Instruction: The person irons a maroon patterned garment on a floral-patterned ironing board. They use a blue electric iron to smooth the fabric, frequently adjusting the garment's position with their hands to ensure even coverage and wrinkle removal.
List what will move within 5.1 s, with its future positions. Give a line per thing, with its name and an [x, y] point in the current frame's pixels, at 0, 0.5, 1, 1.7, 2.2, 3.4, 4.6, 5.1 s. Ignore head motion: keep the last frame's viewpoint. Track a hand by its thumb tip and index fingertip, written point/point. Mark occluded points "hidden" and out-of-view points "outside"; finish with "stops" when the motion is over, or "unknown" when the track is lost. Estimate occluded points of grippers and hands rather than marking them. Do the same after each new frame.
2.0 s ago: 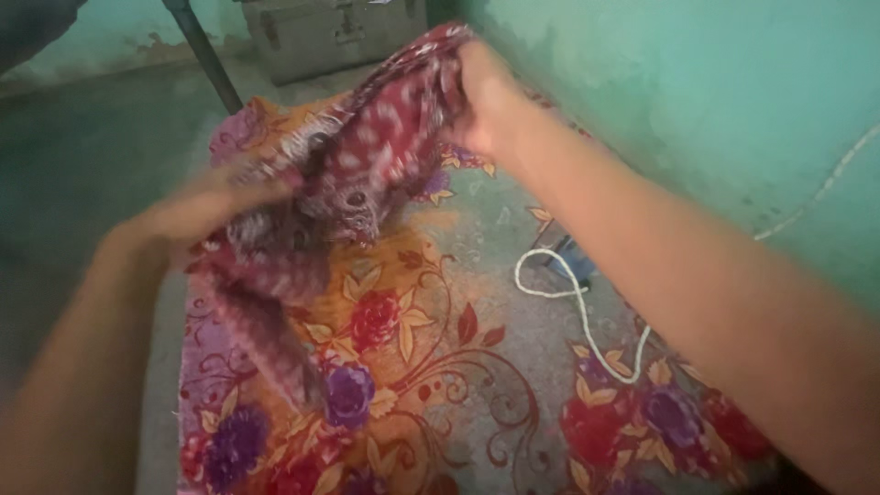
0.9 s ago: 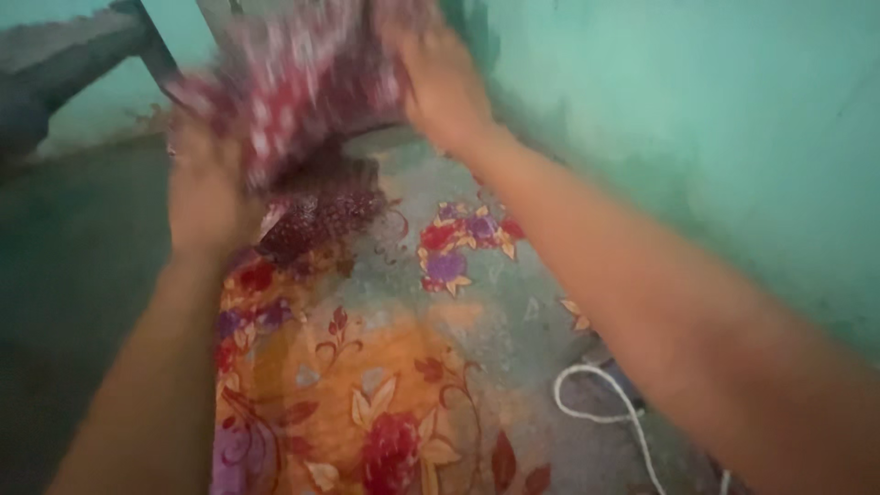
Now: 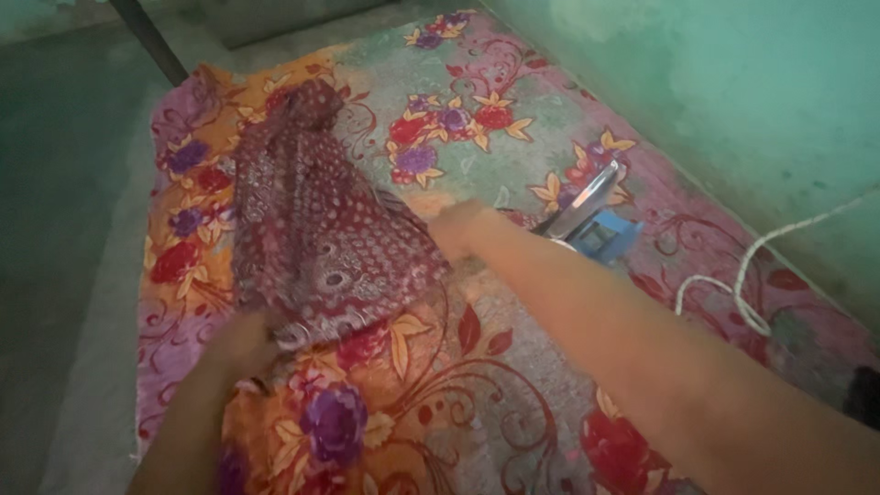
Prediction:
maroon patterned garment: [323, 234] [349, 277] [353, 273] [370, 296] [377, 287] [383, 301] [371, 309] [361, 313]
left hand: [272, 345]/[288, 323] [301, 333]/[301, 322] [286, 343]/[275, 329] [237, 378]/[227, 371] [326, 341]/[301, 327] [275, 352]/[278, 352] [248, 412]/[246, 379] [241, 410]/[238, 385]
right hand: [455, 259]/[451, 247] [432, 288]/[441, 275] [472, 284]/[473, 280] [539, 307]/[548, 301] [473, 315]/[466, 271] [476, 287]/[467, 260] [493, 273]/[504, 278] [486, 303]/[483, 286]

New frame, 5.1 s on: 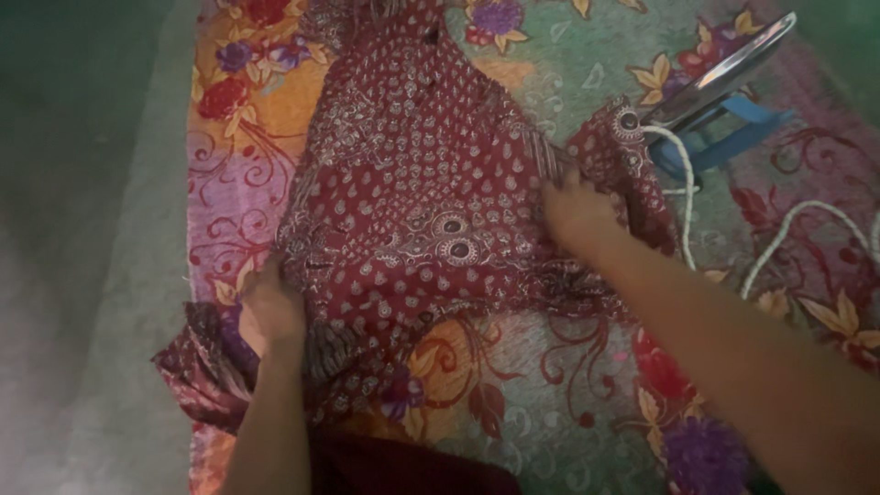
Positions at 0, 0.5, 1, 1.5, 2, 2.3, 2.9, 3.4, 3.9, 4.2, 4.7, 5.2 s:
maroon patterned garment: [410, 199] [423, 212] [436, 197] [420, 202] [437, 245] [458, 243] [441, 220] [436, 212] [427, 216] [430, 214] [437, 210] [441, 207]
left hand: [285, 281]/[282, 257] [305, 294]/[292, 269] [460, 343]/[449, 265] [395, 324]/[404, 306] [379, 400]/[381, 376] [461, 332]/[453, 297] [377, 240]/[345, 215] [362, 156]/[360, 153] [289, 157]/[279, 154] [298, 141]/[293, 144] [300, 154]/[288, 152] [317, 152]/[298, 124]
right hand: [549, 206]/[547, 187] [573, 248]/[568, 225] [506, 303]/[503, 247] [553, 284]/[547, 269] [616, 395]/[605, 369] [541, 287]/[544, 274] [502, 241]/[510, 208] [497, 119]/[508, 108] [504, 98]/[500, 111] [461, 125]/[485, 122] [524, 53]/[524, 57] [501, 88]/[527, 82]

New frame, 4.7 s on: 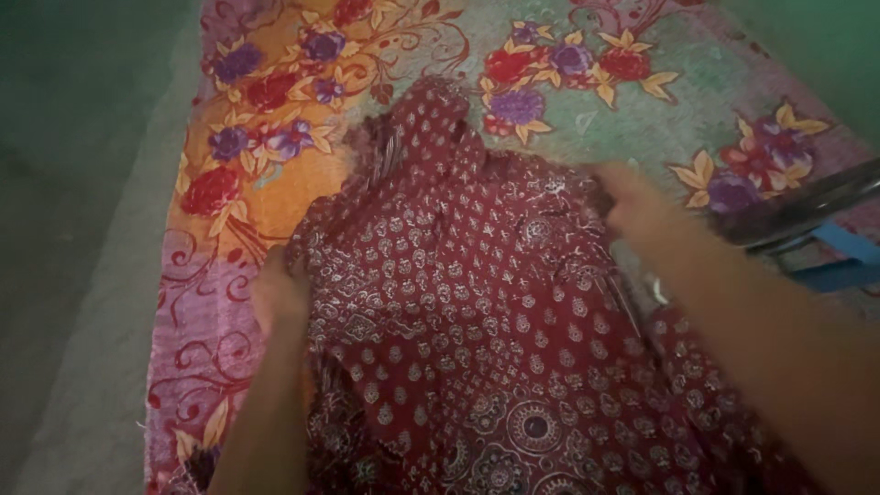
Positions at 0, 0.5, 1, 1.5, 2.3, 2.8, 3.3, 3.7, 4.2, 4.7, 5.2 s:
maroon patterned garment: [465, 330] [468, 324] [462, 293] [473, 275] [468, 238] [468, 246] [467, 281] [441, 305] [457, 317] [457, 307] [452, 258]
left hand: [302, 258]/[288, 254] [323, 256]/[304, 223] [321, 181]/[320, 180] [329, 159]/[333, 167] [310, 139]/[331, 112] [343, 183]/[292, 151] [364, 313]/[330, 276] [342, 386]/[266, 339] [347, 430]/[340, 371] [334, 289]/[272, 259] [330, 178]/[319, 170]
right hand: [568, 158]/[565, 160] [538, 190]/[564, 183] [547, 138]/[547, 136] [523, 119]/[521, 124] [508, 125]/[491, 84] [497, 147]/[520, 104] [572, 295]/[584, 247] [586, 318]/[608, 295] [642, 363]/[636, 341] [537, 270]/[545, 245] [499, 127]/[533, 136]

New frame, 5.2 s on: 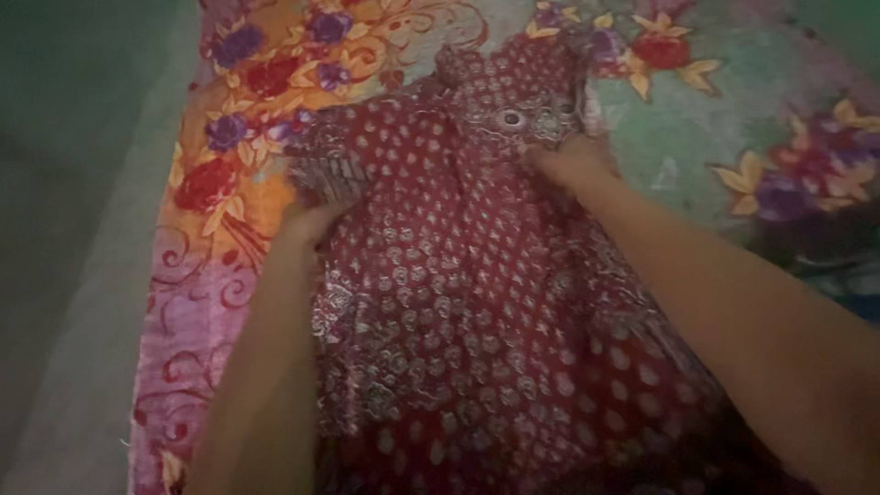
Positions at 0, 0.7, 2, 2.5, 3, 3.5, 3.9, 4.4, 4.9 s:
maroon patterned garment: [474, 289] [463, 291] [469, 281] [473, 275] [475, 279] [478, 322] [461, 350] stops
left hand: [349, 204]/[337, 195] [276, 212]/[275, 190] [283, 161]/[293, 108] [320, 204]/[282, 157] [320, 221]/[276, 208] [358, 386]/[316, 355] [298, 442]/[288, 371] [462, 410]/[426, 356] [484, 367]/[477, 355]
right hand: [527, 151]/[562, 158] [542, 154]/[566, 140] [554, 93]/[534, 83] [554, 135]/[568, 106] [542, 172]/[580, 146] [644, 311]/[635, 262] [650, 372]/[635, 327] [569, 407]/[574, 327] [659, 395]/[657, 376]

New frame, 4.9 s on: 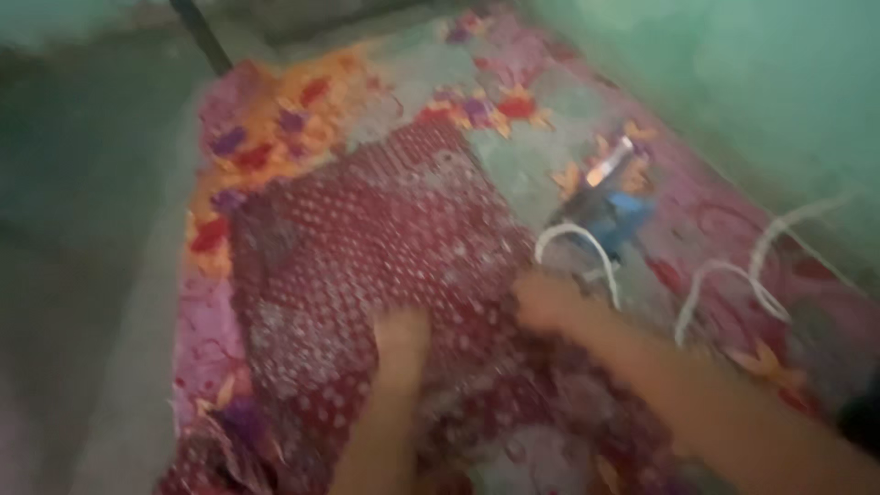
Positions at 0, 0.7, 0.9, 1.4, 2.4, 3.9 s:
maroon patterned garment: [392, 302] [392, 302] [392, 302] [392, 302] [392, 302] [405, 316]
blue electric iron with white cord: [605, 203] [605, 203] [600, 203] [504, 218] [438, 308] [447, 351]
left hand: [422, 319]/[418, 316] [425, 341]/[423, 325] [416, 347]/[411, 322] [358, 370]/[336, 340] [325, 376]/[291, 365] [245, 361]/[233, 359]
right hand: [523, 311]/[527, 304] [613, 235]/[655, 196] [612, 212]/[616, 195] [499, 211]/[504, 197] [411, 317]/[431, 300] [422, 364]/[441, 347]

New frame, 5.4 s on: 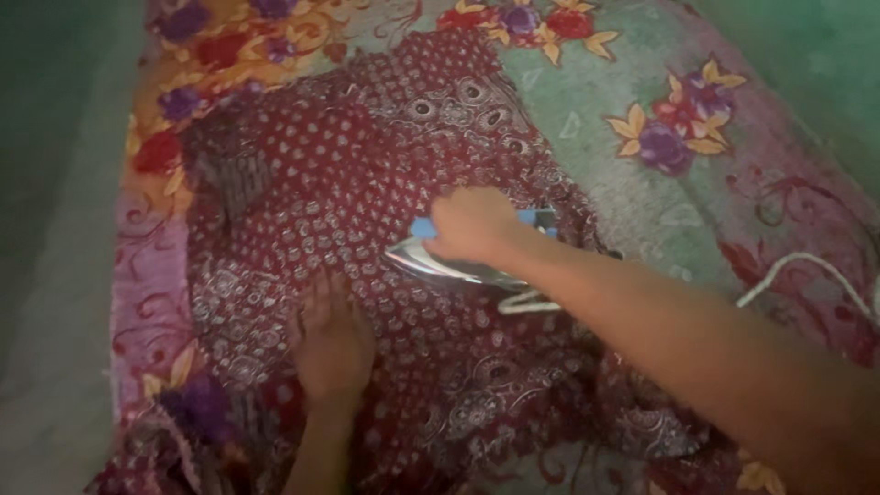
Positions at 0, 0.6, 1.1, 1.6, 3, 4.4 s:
blue electric iron with white cord: [470, 252] [460, 198] [509, 286] [503, 254] [454, 196] [372, 224]
left hand: [353, 304]/[330, 273] [401, 275]/[368, 247] [383, 300]/[358, 269] [384, 298]/[363, 268] [420, 265]/[392, 234] [268, 309]/[239, 283]
right hand: [430, 248]/[452, 228] [426, 188]/[439, 174] [469, 287]/[491, 270] [469, 247]/[495, 247] [420, 181]/[436, 167] [334, 217]/[352, 198]

